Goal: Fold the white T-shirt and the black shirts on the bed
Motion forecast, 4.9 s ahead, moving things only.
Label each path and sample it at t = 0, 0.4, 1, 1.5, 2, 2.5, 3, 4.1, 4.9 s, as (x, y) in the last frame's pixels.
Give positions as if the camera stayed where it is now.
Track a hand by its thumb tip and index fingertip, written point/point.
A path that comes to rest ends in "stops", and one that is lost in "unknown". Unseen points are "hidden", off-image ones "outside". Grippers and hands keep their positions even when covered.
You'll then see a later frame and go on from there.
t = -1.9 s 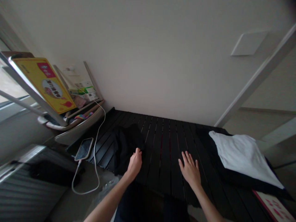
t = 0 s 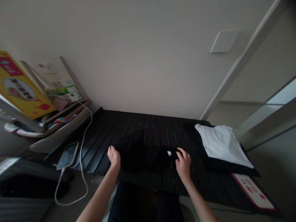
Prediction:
black T-shirt: (141, 154) (147, 151) (140, 166) (151, 175) (155, 171) (154, 169) (157, 170) (153, 155) (152, 146)
left hand: (113, 145)/(114, 141) (136, 152)/(138, 145) (162, 197)/(170, 199) (146, 163)/(150, 157) (146, 152)/(142, 156) (124, 146)/(127, 138) (131, 162)/(134, 149) (124, 117)/(127, 118) (135, 129)/(131, 124)
right hand: (179, 159)/(175, 153) (180, 158)/(184, 152) (161, 158)/(157, 153) (175, 159)/(167, 162) (192, 150)/(191, 150) (184, 155)/(185, 153) (188, 160)/(182, 155) (185, 121)/(184, 124) (162, 132)/(168, 129)

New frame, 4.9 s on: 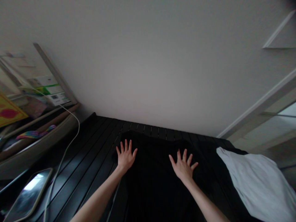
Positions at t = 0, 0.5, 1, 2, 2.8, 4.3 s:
black T-shirt: (158, 179) (160, 177) (157, 174) (157, 173) (158, 172) (158, 204)
left hand: (135, 150)/(130, 141) (129, 135)/(127, 131) (127, 132)/(129, 125) (118, 130)/(119, 128) (135, 133)/(131, 127) (117, 197)/(128, 176)
right hand: (171, 157)/(179, 151) (179, 148)/(180, 143) (171, 143)/(173, 136) (170, 143)/(174, 136) (170, 141)/(173, 133) outside/(176, 209)

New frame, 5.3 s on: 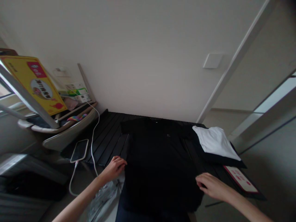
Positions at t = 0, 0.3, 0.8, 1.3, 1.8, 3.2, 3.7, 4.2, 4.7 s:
black T-shirt: (160, 162) (155, 155) (157, 155) (162, 150) (164, 151) (165, 150) (165, 155) (168, 156) (169, 158)
left hand: (125, 164)/(128, 164) (125, 142)/(124, 137) (130, 130)/(128, 129) (156, 124)/(155, 119) (157, 140)/(159, 133) (138, 169)/(140, 160) (142, 175)/(145, 174) (153, 192)/(162, 176) unknown
right hand: (199, 184)/(197, 186) (176, 173)/(172, 171) (176, 155)/(179, 147) (178, 156)/(181, 148) (178, 156)/(182, 147) (162, 130)/(165, 125) (159, 143)/(153, 140) (160, 144)/(153, 142) (166, 144)/(159, 144)

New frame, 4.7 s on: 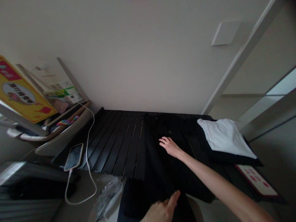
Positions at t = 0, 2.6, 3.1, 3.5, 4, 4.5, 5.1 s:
black T-shirt: (170, 160) (162, 148) (165, 148) (155, 146) (153, 147) (156, 156) (153, 160)
right hand: (167, 145)/(160, 144) (164, 117)/(168, 114) (177, 120)/(180, 120) (152, 111)/(154, 110) (153, 133)/(152, 131) (177, 179)/(171, 170) (186, 189)/(164, 177)

